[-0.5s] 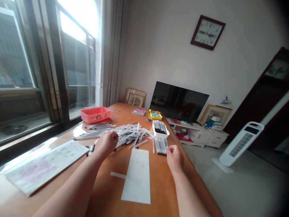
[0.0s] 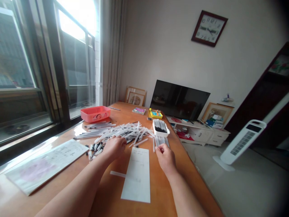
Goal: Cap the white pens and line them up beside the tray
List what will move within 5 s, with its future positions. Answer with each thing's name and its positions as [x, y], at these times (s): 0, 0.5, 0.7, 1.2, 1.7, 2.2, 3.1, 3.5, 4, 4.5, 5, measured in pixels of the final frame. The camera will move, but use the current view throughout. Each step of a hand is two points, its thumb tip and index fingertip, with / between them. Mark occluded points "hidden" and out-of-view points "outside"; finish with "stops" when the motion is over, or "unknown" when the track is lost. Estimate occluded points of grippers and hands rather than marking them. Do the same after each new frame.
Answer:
translucent white pen barrel: [123, 175] [123, 175] [123, 175] [123, 175] [127, 169] [130, 162] [141, 143] [142, 145] [151, 154] [149, 152] [141, 145]
thin pen refill: hidden hidden hidden [142, 148] [161, 144] [168, 143] [167, 143] [168, 142] [164, 143] hidden hidden
left hand: [123, 145]/[125, 146] [128, 145]/[127, 148] [124, 144]/[123, 147] [132, 150]/[131, 153] [136, 181]/[137, 174] [139, 151]/[140, 146] [135, 141]/[131, 140] [138, 144]/[133, 143] [148, 165]/[149, 162] [149, 165]/[148, 162] [146, 153]/[143, 153]
right hand: [158, 148]/[158, 151] [155, 148]/[155, 152] [154, 148]/[155, 152] [149, 152]/[147, 141] [159, 145]/[156, 144] [165, 141]/[162, 143] [169, 140]/[165, 143] [167, 140]/[164, 142] [162, 141]/[159, 140] [155, 144]/[149, 145] [143, 154]/[141, 155]

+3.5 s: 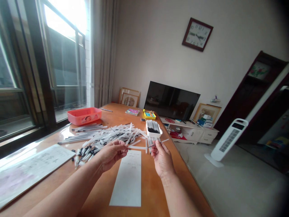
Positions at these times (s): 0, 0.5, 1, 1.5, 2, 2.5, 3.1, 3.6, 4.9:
translucent white pen barrel: [134, 147] [143, 156] [141, 154] [132, 147] [139, 145] [139, 145] [131, 151] stops
left hand: [128, 146]/[124, 146] [138, 167]/[140, 164] [139, 167]/[139, 164] [136, 155]/[134, 156] [104, 146]/[107, 146] [105, 153]/[108, 153] [120, 142]/[118, 141] [121, 143]/[120, 142] [122, 139]/[121, 142]
right hand: [158, 141]/[155, 143] [153, 143]/[150, 142] [146, 146]/[140, 147] [134, 156]/[132, 157] [139, 153]/[138, 155] [140, 152]/[138, 154] [135, 158]/[133, 160] [135, 158]/[132, 159] [138, 153]/[136, 154]

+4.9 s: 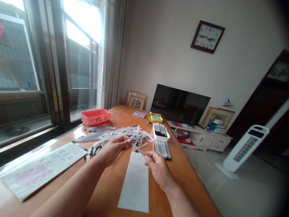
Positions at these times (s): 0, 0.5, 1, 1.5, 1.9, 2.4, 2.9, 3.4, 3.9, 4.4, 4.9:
translucent white pen barrel: [140, 152] [143, 152] [142, 153] [141, 150] [142, 152] [142, 154] [141, 155] [142, 168] [149, 160] stops
left hand: [132, 141]/[130, 144] [132, 138]/[130, 144] [135, 141]/[131, 147] [133, 140]/[134, 141] [133, 140]/[132, 143] [134, 140]/[133, 142] [133, 141]/[132, 143] [140, 148]/[139, 152] [117, 143]/[116, 142] [109, 153]/[111, 151] [112, 147]/[113, 148]
right hand: [147, 156]/[145, 157] [149, 152]/[148, 162] [149, 153]/[146, 160] [149, 153]/[146, 160] [148, 152]/[145, 161] [149, 153]/[143, 166] [147, 156]/[143, 165] [142, 160]/[141, 167] [150, 154]/[147, 159] stops

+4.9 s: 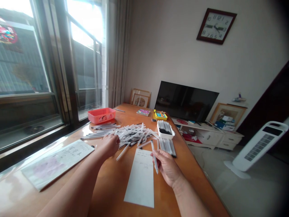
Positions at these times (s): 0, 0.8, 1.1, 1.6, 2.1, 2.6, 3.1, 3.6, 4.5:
translucent white pen barrel: [154, 157] [158, 146] [155, 147] [157, 148] [156, 148] [154, 145] [174, 144] [171, 146] [172, 146]
small translucent pen cap: [118, 142] [142, 146] [142, 148] [145, 150] [145, 150] [141, 144] hidden hidden hidden
left hand: [117, 144]/[118, 144] [141, 145]/[139, 145] [145, 147]/[143, 147] [149, 150]/[148, 153] [149, 150]/[148, 153] [145, 146]/[144, 142] [140, 140]/[137, 138] [140, 139]/[136, 137] [133, 134]/[131, 134]
right hand: [155, 150]/[152, 156] [162, 146]/[162, 146] [160, 146]/[160, 147] [161, 146]/[161, 147] [160, 147]/[160, 147] [171, 145]/[171, 146] [177, 147]/[179, 148] [173, 151]/[173, 151] [170, 153]/[173, 152]

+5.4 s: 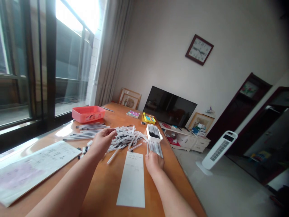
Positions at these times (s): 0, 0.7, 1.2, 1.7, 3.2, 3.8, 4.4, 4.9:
small black pen part: hidden hidden hidden hidden [141, 156] [138, 155] [143, 147] [142, 143]
left hand: [119, 131]/[117, 131] [107, 128]/[106, 128] [105, 128]/[104, 128] [105, 129]/[104, 129] [118, 150]/[119, 151] [119, 147]/[118, 150] [117, 150]/[117, 152] [120, 149]/[120, 151]
right hand: [148, 156]/[148, 158] [140, 146]/[139, 151] [128, 138]/[126, 137] [123, 145]/[121, 141] [143, 149]/[144, 152] [138, 148]/[139, 151] [143, 141]/[143, 143] [148, 138]/[147, 140]

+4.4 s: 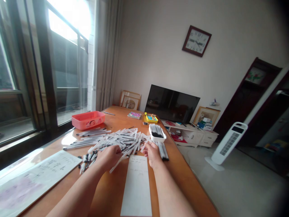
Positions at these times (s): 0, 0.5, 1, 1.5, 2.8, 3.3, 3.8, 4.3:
white pen with black tip: hidden hidden hidden hidden [116, 141] [116, 145] [122, 143] [134, 148]
small black pen part: [145, 149] [144, 145] [141, 146] [136, 148] hidden hidden hidden hidden
left hand: [119, 155]/[119, 157] [121, 154]/[122, 156] [121, 153]/[121, 156] [128, 149]/[127, 149] [115, 133]/[117, 132] [119, 135]/[122, 133] [126, 141]/[129, 139] [132, 146]/[134, 152]
right hand: [145, 143]/[146, 144] [149, 139]/[150, 141] [146, 140]/[147, 142] [138, 143]/[139, 145] [144, 146]/[144, 148] [137, 155]/[136, 155] [137, 147]/[137, 149] [140, 141]/[139, 142]

